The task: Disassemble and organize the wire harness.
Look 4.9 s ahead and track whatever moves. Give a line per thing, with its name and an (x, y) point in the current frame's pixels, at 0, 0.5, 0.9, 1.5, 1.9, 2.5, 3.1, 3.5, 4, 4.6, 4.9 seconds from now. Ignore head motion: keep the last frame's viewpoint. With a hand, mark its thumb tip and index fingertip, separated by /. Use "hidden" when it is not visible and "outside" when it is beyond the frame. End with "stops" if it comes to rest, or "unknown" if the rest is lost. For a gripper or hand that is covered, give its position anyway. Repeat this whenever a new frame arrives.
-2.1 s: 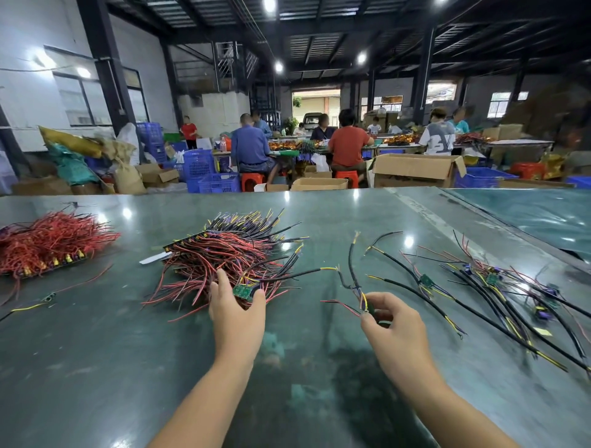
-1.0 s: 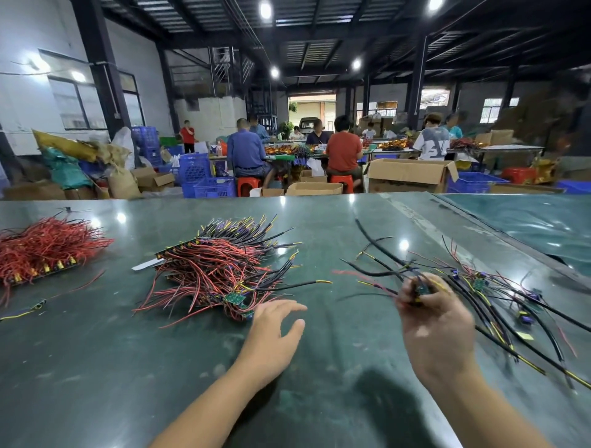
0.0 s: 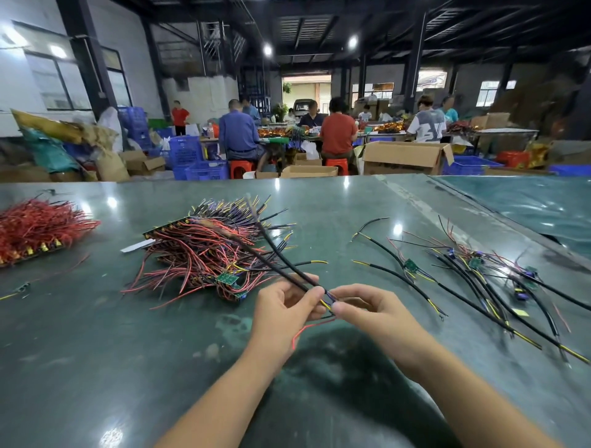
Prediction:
small green circuit board with black cable and red and black leads: (331, 303) (332, 285) (331, 284) (330, 281) (325, 282) (293, 276) (321, 299) (322, 293) (329, 290) (336, 297) (339, 290)
loose black cable with yellow wire ends: (282, 257) (391, 238) (432, 276) (438, 287) (429, 294) (350, 275) (315, 275) stops
left hand: (319, 290)/(318, 282) (302, 280)/(305, 274) (300, 278)/(301, 268) (299, 279)/(305, 267) (312, 282)/(320, 291) (280, 273)/(289, 272) (312, 293)/(318, 291) (311, 289)/(312, 286) (316, 287)/(322, 283) (326, 294)/(328, 292) (322, 291)/(326, 288)
right hand: (328, 306)/(324, 301) (361, 275)/(356, 276) (354, 284)/(367, 283) (344, 294)/(343, 277) (337, 296)/(337, 293) (346, 314)/(344, 318) (323, 291)/(316, 294) (336, 287)/(331, 282) (335, 279)/(321, 286) (339, 280)/(344, 297) (367, 268)/(338, 290)

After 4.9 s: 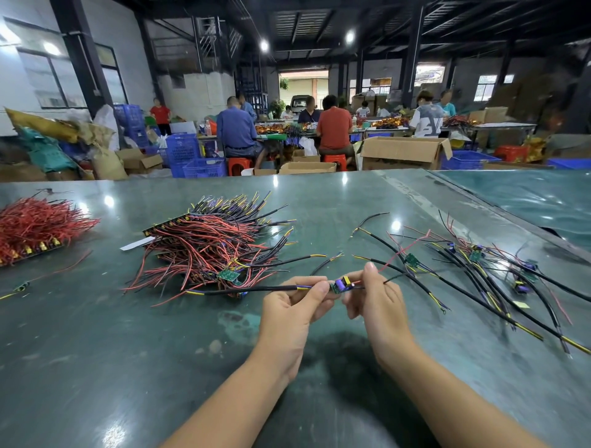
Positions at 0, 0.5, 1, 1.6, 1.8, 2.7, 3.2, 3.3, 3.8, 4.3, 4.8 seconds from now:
small green circuit board with black cable and red and black leads: (342, 285) (327, 283) (340, 294) (350, 286) (348, 286) (350, 287) (346, 291) (347, 291) (349, 292) (355, 290) (340, 293)
left hand: (324, 286)/(328, 283) (311, 284)/(314, 279) (325, 296)/(327, 290) (306, 277)/(324, 290) (308, 280)/(323, 297) (303, 279)/(314, 302) (306, 275)/(317, 299) (306, 275)/(320, 299) (308, 277)/(318, 299) (321, 283)/(329, 295) (311, 279)/(318, 290)
right hand: (369, 262)/(340, 285) (422, 267)/(393, 276) (428, 256)/(396, 266) (352, 278)/(346, 279) (351, 276)/(346, 277) (339, 295)/(341, 287) (342, 290)/(342, 283) (344, 292)/(341, 282) (337, 302)/(336, 292) (338, 287)/(342, 292) (344, 286)/(327, 283)

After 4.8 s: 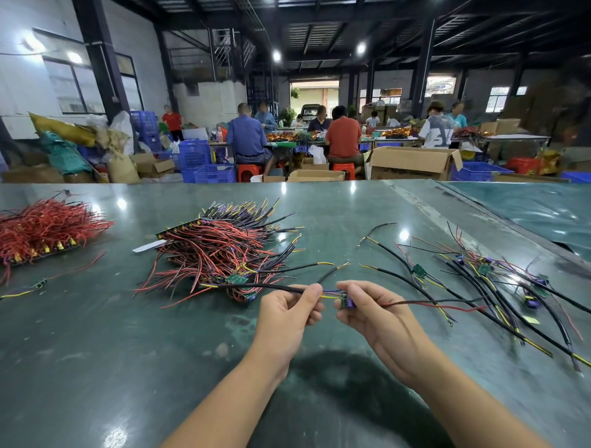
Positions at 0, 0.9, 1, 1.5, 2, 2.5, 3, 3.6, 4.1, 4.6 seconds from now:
small green circuit board with black cable and red and black leads: (347, 300) (372, 295) (374, 293) (446, 246) (398, 237) (418, 247) (434, 255) stops
loose black cable with yellow wire ends: (324, 277) (324, 277) (324, 277) (324, 277) (324, 277) (324, 277) (324, 277) (432, 256) hidden hidden
small green circuit board with black cable and red and black leads: (419, 271) (419, 271) (419, 271) (418, 270) (418, 269) (417, 268) (465, 270) stops
loose black cable with yellow wire ends: (411, 284) (411, 284) (411, 284) (411, 284) (411, 284) (423, 264) hidden hidden hidden hidden
left hand: (318, 286)/(325, 297) (266, 263)/(287, 266) (264, 264)/(283, 265) (281, 268)/(297, 268) (271, 269)/(288, 266) (278, 270)/(294, 268) (275, 269)/(290, 265) (264, 271)/(279, 266) (262, 292)/(253, 268) (253, 278)/(244, 273)
right hand: (351, 293)/(334, 290) (362, 293)/(363, 291) (363, 286)/(368, 287) (451, 230)/(448, 242) (376, 209)/(384, 218) (365, 268)/(375, 253) (379, 264)/(373, 244) (418, 289)/(396, 276) (380, 299)/(367, 289) (385, 301)/(371, 300)

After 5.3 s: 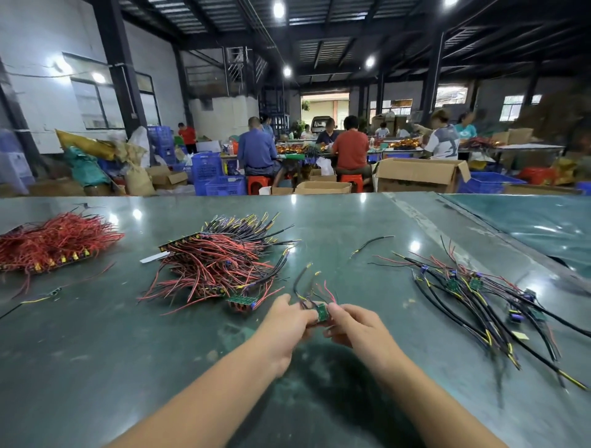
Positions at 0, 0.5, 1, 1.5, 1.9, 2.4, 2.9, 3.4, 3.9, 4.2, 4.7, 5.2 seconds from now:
small green circuit board with black cable and red and black leads: (321, 313) (321, 326) (315, 314) (326, 303) (346, 299) (317, 332) (323, 301) (332, 288) (333, 302) (331, 313) (311, 282) (316, 302)
loose black cable with yellow wire ends: (298, 280) (352, 283) (331, 252) (298, 253) (242, 275) hidden hidden hidden hidden hidden hidden hidden
left hand: (316, 317)/(308, 300) (319, 324)/(320, 315) (313, 311)/(309, 301) (293, 300)/(289, 289) (241, 284)/(233, 271) (310, 306)/(314, 314) (297, 293)/(305, 299) (303, 282)/(314, 282) (324, 302)/(324, 295) (320, 310)/(323, 306) (302, 285)/(304, 278) (308, 303)/(310, 297)
right hand: (326, 306)/(317, 320) (318, 331)/(318, 324) (315, 323)/(314, 314) (319, 312)/(325, 304) (339, 308)/(343, 295) (322, 337)/(309, 332) (344, 297)/(339, 291) (361, 285)/(357, 274) (342, 306)/(343, 299) (338, 319)/(341, 310) (370, 286)/(363, 273) (337, 309)/(334, 297)

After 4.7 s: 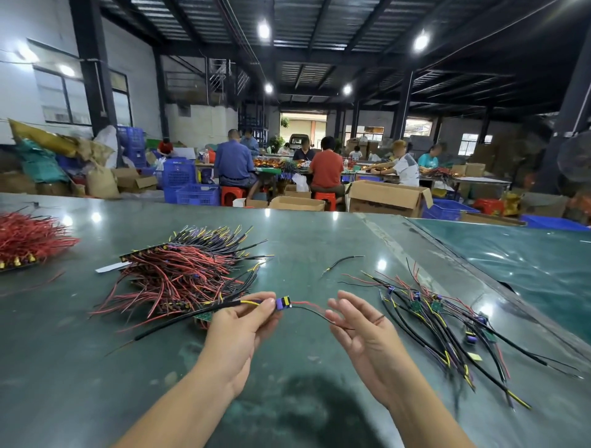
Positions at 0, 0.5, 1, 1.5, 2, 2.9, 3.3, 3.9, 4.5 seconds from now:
small green circuit board with black cable and red and black leads: (283, 303) (287, 324) (292, 336) (267, 325) (264, 311) (313, 343) (308, 338) (303, 334) (320, 329)
left hand: (273, 305)/(276, 298) (278, 324)/(281, 318) (284, 334)/(290, 329) (258, 324)/(261, 317) (256, 316)/(260, 309) (295, 340)/(309, 339) (278, 324)/(299, 335) (268, 324)/(289, 333) (291, 331)/(310, 328)
right hand: (341, 308)/(335, 294) (307, 331)/(305, 319) (318, 325)/(310, 323) (375, 299)/(361, 316) (328, 328)/(330, 328) (335, 313)/(339, 358) (347, 307)/(349, 358) (382, 301)/(376, 348) (294, 322)/(276, 330)

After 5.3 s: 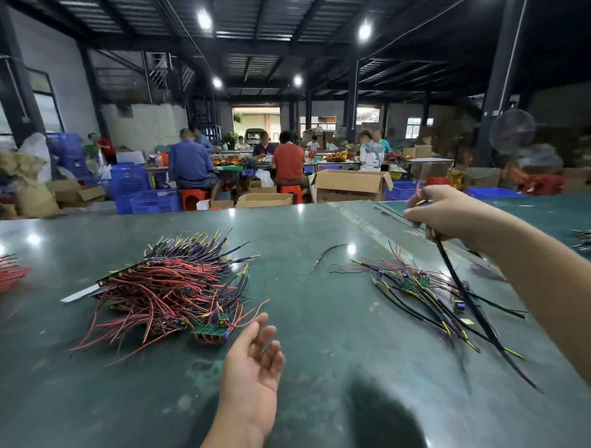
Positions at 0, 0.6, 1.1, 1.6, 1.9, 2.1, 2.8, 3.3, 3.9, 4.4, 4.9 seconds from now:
small green circuit board with black cable and red and black leads: (428, 222) (379, 274) (377, 288) stops
small green circuit board with black cable and red and black leads: hidden hidden hidden (219, 313) (208, 301) (225, 300) (284, 338) (286, 327) (286, 332) (288, 332) (280, 334)
left hand: (259, 321)/(267, 315) (256, 320)/(266, 312) (241, 327)/(234, 313) (231, 307)/(221, 304) (209, 299)/(212, 298) (223, 302)/(218, 299) (265, 327)/(268, 327) (265, 335)/(267, 327) (269, 339)/(266, 326) (270, 340)/(272, 330) (265, 343)/(266, 333)
right hand: (404, 211)/(406, 210) (368, 281)/(386, 266) (308, 330)/(301, 326) (296, 355)/(294, 350) (291, 358)/(295, 355) (282, 359)/(293, 354) (295, 334)/(279, 334) (299, 332)/(298, 324) (296, 338)/(302, 325) (296, 339)/(302, 324) (290, 334)/(291, 330)

